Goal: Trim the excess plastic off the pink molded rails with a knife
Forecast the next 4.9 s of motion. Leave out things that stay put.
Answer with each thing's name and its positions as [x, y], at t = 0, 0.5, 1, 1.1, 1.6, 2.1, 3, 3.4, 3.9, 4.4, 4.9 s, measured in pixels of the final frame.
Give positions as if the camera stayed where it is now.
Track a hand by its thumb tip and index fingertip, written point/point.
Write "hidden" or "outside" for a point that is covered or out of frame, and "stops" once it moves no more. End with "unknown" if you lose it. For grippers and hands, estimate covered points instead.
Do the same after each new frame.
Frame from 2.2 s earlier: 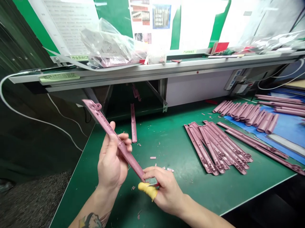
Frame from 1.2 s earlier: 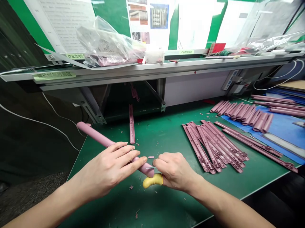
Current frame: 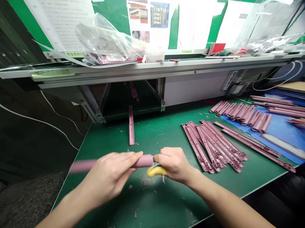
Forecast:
small trimming knife with red handle: [156, 165] [159, 173] [169, 163] [171, 161] [179, 154] [169, 151] [164, 158] [163, 162] [164, 144] [157, 137] [136, 201]
pink molded plastic rail: [112, 164] [119, 144] [187, 142] [196, 146] [193, 147] stops
pink molded plastic rail: [132, 125] [132, 125] [132, 125] [136, 127] [172, 151] [141, 152] [132, 159] [115, 151] [136, 162] [149, 167] [130, 160]
left hand: [132, 167]/[144, 155] [127, 163]/[144, 160] [139, 126]/[128, 122] [136, 120]/[130, 119] [169, 165]/[165, 162] [134, 155]/[139, 151] [129, 166]/[134, 157] [116, 157]/[123, 153] [135, 148]/[138, 146] [147, 153]/[149, 150] [138, 131]/[142, 131]
right hand: [153, 172]/[158, 163] [158, 181]/[159, 173] [188, 149]/[188, 144] [201, 143]/[201, 142] [162, 152]/[158, 151] [174, 156]/[165, 151] [170, 165]/[159, 150] [165, 166]/[155, 152] [166, 149]/[155, 144] [150, 148]/[162, 144] [132, 209]/[146, 203]

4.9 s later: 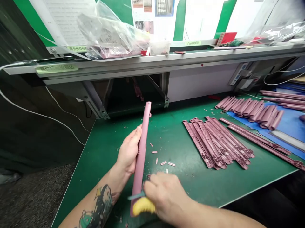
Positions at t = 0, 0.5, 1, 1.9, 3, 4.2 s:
small trimming knife with red handle: [142, 194] [156, 153] [171, 130] [161, 133] [169, 131] [164, 136]
pink molded plastic rail: [141, 155] [140, 157] [150, 161] [147, 166] [148, 156] [151, 164]
left hand: [142, 127]/[146, 127] [143, 128]/[147, 126] [153, 137]/[156, 133] [153, 151]/[154, 144] [151, 144]/[152, 136] [153, 156]/[154, 147]
right hand: [138, 202]/[151, 196] [155, 155]/[152, 149] [169, 132]/[167, 126] [155, 142]/[167, 140] [161, 134]/[159, 139] [158, 142]/[161, 143]

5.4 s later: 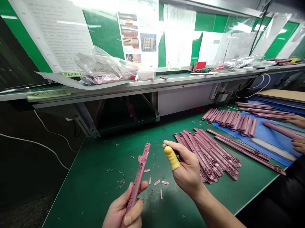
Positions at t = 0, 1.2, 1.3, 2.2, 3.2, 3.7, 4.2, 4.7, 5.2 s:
small trimming knife with red handle: [166, 146] [149, 174] [146, 189] [149, 189] [146, 183] [149, 185] [149, 179] [148, 189] [169, 189]
pink molded plastic rail: [135, 190] [109, 167] [99, 155] [63, 154] [108, 157] [96, 206] [115, 209] [118, 159] [136, 184]
left hand: [137, 189]/[148, 183] [98, 159]/[113, 148] [87, 161]/[105, 144] [59, 171]/[87, 147] [120, 184]/[142, 177] [126, 201]/[137, 179] [134, 202]/[140, 175] [119, 187]/[137, 184] [119, 197]/[134, 179]
right hand: [166, 153]/[163, 144] [151, 179]/[143, 170] [144, 192]/[138, 185] [137, 201]/[135, 190] [138, 197]/[152, 186] [148, 189]/[156, 188] [147, 180]/[153, 183] [146, 204]/[152, 185] [161, 166]/[157, 179]

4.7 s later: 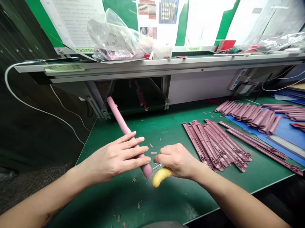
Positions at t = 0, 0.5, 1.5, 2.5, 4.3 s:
small trimming knife with red handle: [159, 165] [180, 168] [142, 179] [126, 215] hidden
pink molded plastic rail: [130, 137] [145, 161] [139, 150] [152, 158] [184, 142]
left hand: [132, 160]/[148, 159] [131, 168]/[145, 156] [128, 138]/[137, 134] [139, 161]/[143, 148] unknown
right hand: [157, 176]/[162, 164] [173, 147]/[168, 158] [128, 225]/[139, 183] [124, 223]/[124, 208] [141, 105]/[143, 104]

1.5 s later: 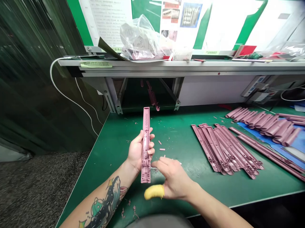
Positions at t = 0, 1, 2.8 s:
small trimming knife with red handle: [156, 168] [144, 195] hidden
pink molded plastic rail: [146, 146] [159, 155] [191, 144]
left hand: [144, 130]/[152, 128] [156, 151]/[158, 141] unknown
right hand: [147, 201]/[153, 172] [142, 200]/[141, 189] [154, 103]/[155, 103]

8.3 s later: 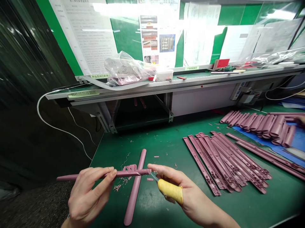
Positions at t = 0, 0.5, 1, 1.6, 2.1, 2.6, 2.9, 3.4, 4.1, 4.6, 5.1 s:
small trimming knife with red handle: [157, 179] [159, 160] [153, 150] [151, 161] [150, 172] [169, 129] [164, 152] [155, 151] [151, 192] [161, 153] [154, 157]
pink molded plastic rail: [106, 175] [133, 185] [140, 190] [127, 172] [135, 183] [136, 185] [137, 186] [142, 192] [127, 178] [142, 180] [142, 182]
left hand: [110, 178]/[117, 171] [134, 166]/[138, 162] [142, 169]/[146, 168] [127, 143]/[133, 141] [137, 152]/[141, 148] unknown
right hand: [159, 183]/[149, 167] [159, 164]/[151, 160] [146, 163]/[159, 159] outside [148, 176]/[146, 168] [171, 137]/[168, 131] [160, 156]/[157, 153] [148, 163]/[159, 158] [149, 201]/[147, 201] [158, 160]/[154, 162] [147, 161]/[156, 171]

